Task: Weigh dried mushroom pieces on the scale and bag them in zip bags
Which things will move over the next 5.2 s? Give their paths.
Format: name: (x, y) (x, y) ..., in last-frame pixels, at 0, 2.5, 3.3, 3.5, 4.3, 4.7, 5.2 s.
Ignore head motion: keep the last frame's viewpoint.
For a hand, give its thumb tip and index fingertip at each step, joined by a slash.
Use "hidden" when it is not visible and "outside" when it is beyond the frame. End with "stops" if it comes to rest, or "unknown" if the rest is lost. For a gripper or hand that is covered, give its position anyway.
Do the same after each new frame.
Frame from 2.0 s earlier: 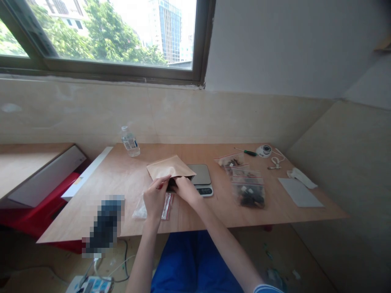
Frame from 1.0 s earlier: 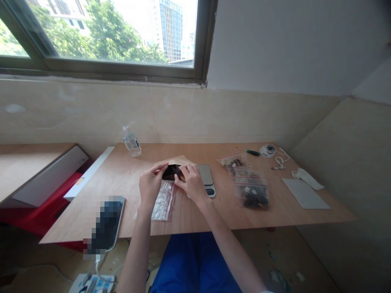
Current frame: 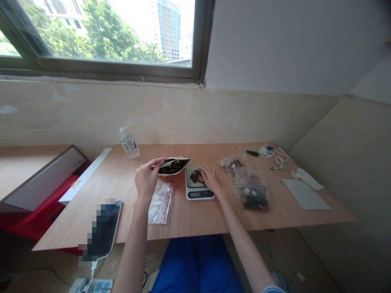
kraft paper pouch with red label: (173, 166) (169, 172) (166, 171) (166, 171) (165, 160) (164, 156) (164, 156)
left hand: (162, 161)/(164, 159) (161, 183)/(162, 179) (152, 174)/(152, 169) (152, 174)/(152, 170) (151, 147)/(149, 145) (150, 151)/(137, 141) (195, 206)/(196, 201)
right hand: (202, 173)/(199, 167) (166, 185)/(157, 182) (197, 179)/(193, 176) (202, 175)/(197, 172) (216, 175)/(212, 177) (212, 173)/(209, 174) (208, 179)/(207, 179)

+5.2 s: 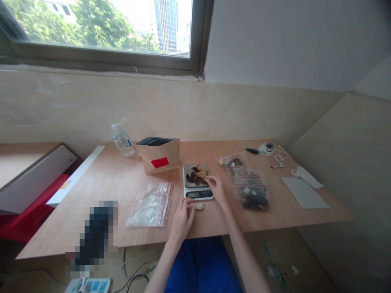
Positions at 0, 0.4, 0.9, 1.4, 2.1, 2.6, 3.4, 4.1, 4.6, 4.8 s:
kraft paper pouch with red label: (160, 156) (160, 156) (160, 156) (160, 156) (160, 156) (160, 156) (160, 156) (164, 166) (166, 171) (167, 173)
clear zip bag with red seal: (152, 206) (152, 206) (152, 206) (152, 206) (152, 203) (165, 201) (156, 202) (145, 214) stops
small pale mushroom slice: (200, 207) (200, 207) (188, 184) (189, 171) hidden hidden hidden hidden hidden hidden
left hand: (193, 207)/(195, 202) (199, 209)/(197, 209) (187, 188)/(184, 185) (184, 173)/(187, 170) (167, 209)/(163, 206) (170, 210)/(170, 209) (163, 203)/(161, 204) (153, 162)/(154, 162) (158, 183)/(158, 181) (159, 183)/(159, 181)
right hand: (207, 179)/(206, 178) (221, 190)/(217, 187) (222, 192)/(218, 191) (221, 192)/(217, 191) (218, 195)/(214, 192) (172, 207)/(170, 202) (178, 203)/(178, 196) (160, 196)/(159, 176) unknown

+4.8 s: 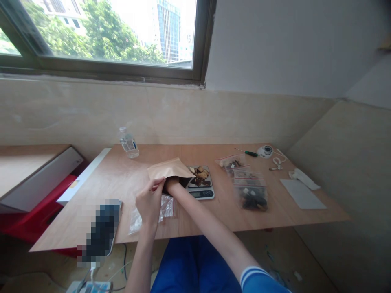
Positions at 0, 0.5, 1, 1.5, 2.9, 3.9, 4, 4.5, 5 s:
kraft paper pouch with red label: (170, 173) (168, 168) (167, 156) stops
clear zip bag with red seal: (150, 212) (150, 212) (150, 212) (150, 212) (150, 212) (156, 201) (161, 197) (169, 191) (161, 195)
dark-edged mushroom slice: hidden (170, 188) hidden hidden (207, 214) (222, 208) stops
left hand: (164, 180)/(163, 179) (156, 162)/(155, 159) (150, 170)/(150, 163) (191, 169)/(196, 165) (205, 219)/(208, 215) (172, 200)/(173, 201) (173, 199)/(173, 199) (168, 200)/(166, 196) (161, 202)/(159, 191)

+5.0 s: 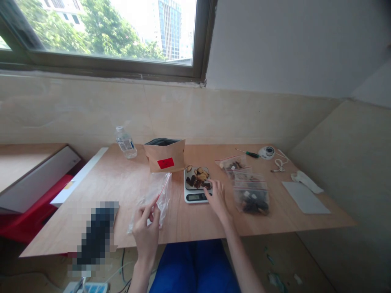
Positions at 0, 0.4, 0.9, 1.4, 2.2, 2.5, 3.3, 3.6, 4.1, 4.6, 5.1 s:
clear zip bag with red seal: (156, 202) (154, 202) (153, 202) (156, 203) (155, 203) (154, 202) (166, 203) (161, 203) (166, 199) (172, 194) (176, 195)
small dark mushroom piece: hidden hidden (197, 170) (220, 197) hidden hidden (220, 196) stops
left hand: (157, 207)/(155, 195) (157, 208)/(155, 196) (154, 209)/(153, 198) (156, 209)/(156, 198) (154, 209)/(153, 200) (153, 208)/(152, 198) (166, 210)/(165, 202) (162, 209)/(159, 199) (165, 199)/(167, 197) (171, 192)/(173, 193) (177, 191)/(178, 195)
right hand: (206, 187)/(207, 181) (205, 175)/(204, 172) (197, 170)/(198, 172) (221, 202)/(219, 197) (191, 167)/(188, 168) (193, 169)/(186, 170) (175, 213)/(174, 211) (185, 218)/(178, 219) (204, 192)/(209, 172) (203, 186)/(201, 176) (206, 175)/(205, 173)

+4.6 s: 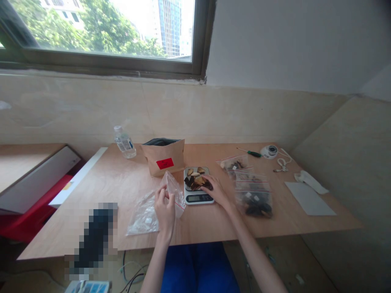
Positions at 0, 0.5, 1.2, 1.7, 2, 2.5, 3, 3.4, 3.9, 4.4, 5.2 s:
clear zip bag with red seal: (171, 195) (176, 196) (174, 197) (177, 197) (182, 198) (178, 199) stops
handful of dried mushroom pieces: (198, 181) (195, 178) (193, 179) (196, 178) (190, 181) (191, 176) (199, 177) (196, 176) (179, 194) stops
left hand: (170, 193)/(173, 195) (177, 192)/(177, 196) (169, 194)/(174, 195) (173, 194)/(176, 196) (178, 194)/(180, 191) (171, 196)/(175, 191) (172, 197)/(176, 193) (175, 196)/(178, 193) (170, 197)/(174, 191) (171, 197)/(175, 192) (170, 198)/(171, 191)
right hand: (203, 186)/(202, 177) (207, 176)/(205, 173) (191, 185)/(194, 175) (201, 181)/(198, 178) (184, 183)/(183, 178) (187, 178)/(190, 172) (197, 181)/(198, 178) (194, 178)/(193, 175) (191, 172)/(189, 169) (195, 173)/(194, 172) (176, 186)/(172, 186)

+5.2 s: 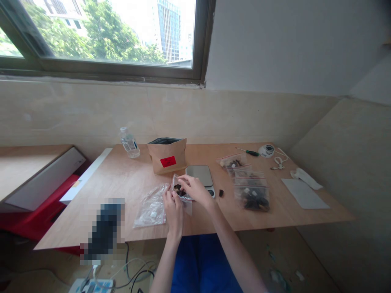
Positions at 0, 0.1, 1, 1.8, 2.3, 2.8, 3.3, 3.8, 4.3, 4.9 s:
clear zip bag with red seal: (181, 195) (180, 195) (187, 204) (195, 202) (194, 200) (190, 200) (189, 202) (190, 201) (190, 203) (194, 206)
handful of dried mushroom pieces: (180, 190) (179, 191) (187, 205) (196, 203) (194, 201) (186, 202) (189, 203) (191, 202) (192, 204) (195, 209)
left hand: (174, 192)/(175, 186) (173, 192)/(174, 187) (174, 193)/(174, 195) (178, 193)/(179, 193) (178, 194)/(178, 194) (181, 197)/(181, 197) (179, 197)/(179, 197) (179, 197)/(180, 197) (175, 198)/(176, 199) (179, 196)/(180, 199)
right hand: (180, 180)/(175, 181) (184, 180)/(179, 182) (201, 198)/(199, 197) (218, 195)/(213, 193) (213, 193)/(210, 187) (185, 193)/(185, 196) (189, 194)/(190, 196) (195, 195)/(195, 199) (201, 195)/(199, 199) (218, 194)/(214, 196)

